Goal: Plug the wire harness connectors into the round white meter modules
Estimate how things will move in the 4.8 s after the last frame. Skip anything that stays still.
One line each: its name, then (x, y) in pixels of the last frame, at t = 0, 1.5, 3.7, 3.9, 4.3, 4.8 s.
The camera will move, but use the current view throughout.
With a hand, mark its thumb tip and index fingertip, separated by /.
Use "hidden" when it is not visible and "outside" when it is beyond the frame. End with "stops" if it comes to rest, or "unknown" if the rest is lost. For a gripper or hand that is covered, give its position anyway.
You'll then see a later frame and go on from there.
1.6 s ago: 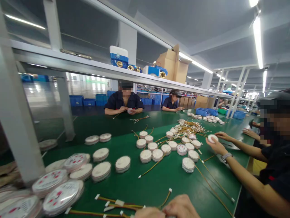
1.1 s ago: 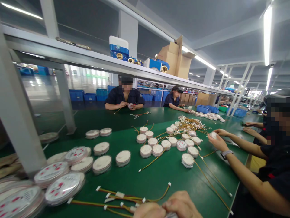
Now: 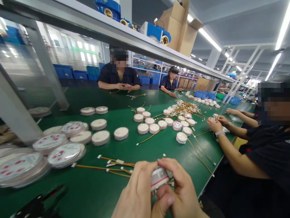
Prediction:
round white meter module: (159, 179) (173, 138) stops
round white meter module: (177, 125) (177, 125) (174, 122) (177, 117) (162, 137) (133, 150)
orange wire harness with white connectors: (171, 181) (187, 161) stops
right hand: (162, 189)/(160, 166) (158, 159)/(155, 156) (172, 121)/(174, 119) (179, 115)/(175, 117) (168, 129)/(160, 134) (174, 198)/(170, 186)

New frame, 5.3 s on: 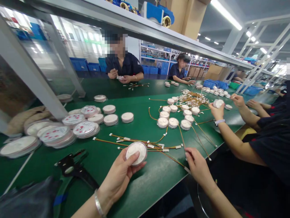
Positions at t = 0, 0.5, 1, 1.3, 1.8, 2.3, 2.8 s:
round white meter module: (136, 153) (141, 166) (119, 162) (101, 167) (108, 170) (112, 173) (112, 172)
orange wire harness with white connectors: (176, 160) (176, 162) (157, 141) (143, 142) (131, 173) (134, 177) (142, 174)
left hand: (142, 152)/(139, 145) (144, 168)/(144, 156) (132, 169)/(127, 155) (120, 172)/(122, 154) (129, 178)/(131, 159) (133, 183)/(132, 163) (132, 189)/(130, 166)
right hand: (188, 155)/(185, 151) (187, 173)/(187, 171) (188, 130)/(186, 126) (149, 148)/(144, 138) (135, 176)/(132, 173) (137, 180)/(138, 178) (134, 183)/(144, 170)

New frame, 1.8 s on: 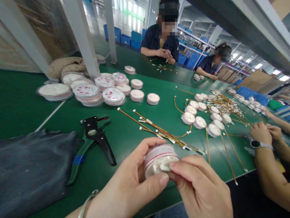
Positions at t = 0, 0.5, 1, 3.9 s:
round white meter module: (160, 162) (163, 167) (164, 172) hidden
orange wire harness with white connectors: (169, 168) (173, 176) (189, 180) hidden
left hand: (171, 177)/(166, 147) (172, 184)/(167, 153) (169, 192)/(170, 159) unknown
right hand: (173, 174)/(170, 169) (176, 182)/(179, 179) (178, 188)/(190, 173) unknown

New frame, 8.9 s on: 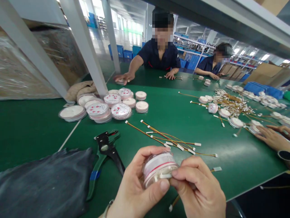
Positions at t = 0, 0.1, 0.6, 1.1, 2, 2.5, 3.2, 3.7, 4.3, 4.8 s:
round white meter module: (159, 169) (160, 170) (157, 176) (156, 187) (160, 199) (161, 203) (164, 187) (197, 123) (212, 113) (212, 113)
round white meter module: (142, 107) (142, 107) (142, 107) (142, 107) (142, 107) (142, 107) (142, 107) (142, 107) (138, 109) (146, 145)
orange wire harness with white connectors: (176, 199) (176, 199) (178, 196) (208, 171) (208, 172) (207, 171) (207, 173) (205, 142) (197, 119) (197, 119)
left hand: (168, 181)/(162, 154) (168, 181)/(162, 155) (167, 189)/(160, 161) (168, 204)/(164, 171) outside/(168, 182) unknown
right hand: (171, 179)/(172, 179) (171, 182)/(173, 180) (181, 185)/(189, 181) (173, 199)/(169, 162) (174, 211)/(171, 172) (174, 208)/(170, 172) (173, 208)/(168, 166) (196, 117)/(193, 123) (142, 108)/(145, 104) (133, 170)/(144, 134)

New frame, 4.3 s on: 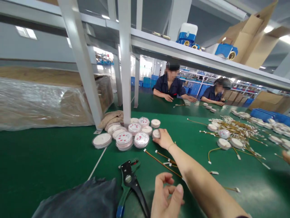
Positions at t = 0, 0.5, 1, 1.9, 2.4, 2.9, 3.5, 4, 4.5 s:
round white meter module: (156, 134) (170, 176) (158, 164) (193, 195) (191, 195) (192, 199) (208, 216) outside outside
orange wire harness with white connectors: (227, 189) (227, 189) outside (232, 199) (238, 202) outside outside outside outside
left hand: (179, 183)/(171, 179) (172, 172)/(170, 165) (165, 162)/(164, 155) (191, 180)/(197, 174) (202, 190)/(195, 173) (204, 192)/(197, 175) outside/(208, 186) outside/(214, 198) outside/(218, 201)
right hand: (166, 136)/(168, 131) (171, 199)/(176, 163) outside/(212, 217) outside (267, 195)/(263, 195) outside/(280, 213) outside outside outside

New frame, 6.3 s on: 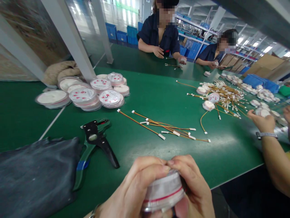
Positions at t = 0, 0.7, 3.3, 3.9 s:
round white meter module: (163, 191) (168, 193) (202, 105) (202, 105)
round white meter module: (111, 97) (111, 97) (92, 94) (143, 149)
right hand: (178, 212)/(168, 168) outside/(173, 168) (100, 105)/(103, 93) (191, 125)/(188, 121)

